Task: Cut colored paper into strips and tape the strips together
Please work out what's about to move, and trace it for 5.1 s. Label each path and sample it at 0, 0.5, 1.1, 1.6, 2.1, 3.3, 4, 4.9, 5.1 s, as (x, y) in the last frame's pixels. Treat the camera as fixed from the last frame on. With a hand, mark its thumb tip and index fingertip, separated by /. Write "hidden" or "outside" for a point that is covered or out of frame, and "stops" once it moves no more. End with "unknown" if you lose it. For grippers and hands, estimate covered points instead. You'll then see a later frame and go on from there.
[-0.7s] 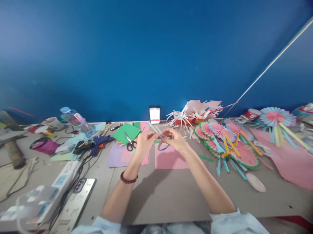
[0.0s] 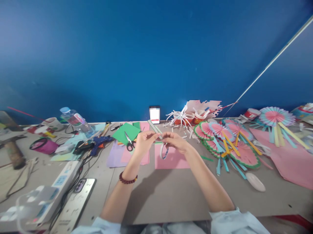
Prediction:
pale green paper strip: (156, 130) (152, 129) (156, 129) (154, 129) (153, 129) (161, 136) (158, 135) (157, 130) (153, 128)
roll of double-sided tape: (165, 150) (162, 149) (161, 151) (165, 158) (165, 158) (168, 158) (165, 152) (162, 151) (159, 151)
left hand: (162, 134)/(160, 137) (157, 131)/(157, 136) (160, 133)/(159, 136) (158, 131)/(157, 136) (156, 130)/(155, 134) (161, 140)/(161, 143) (157, 137)/(155, 142) (159, 133)/(157, 138) (156, 130)/(154, 136)
right hand: (161, 141)/(162, 138) (160, 141)/(160, 137) (158, 148)/(154, 139) (159, 149)/(154, 148) (156, 148)/(153, 153) (159, 145)/(157, 155) (158, 143)/(155, 145) (159, 153)/(154, 132) (158, 152)/(153, 130)

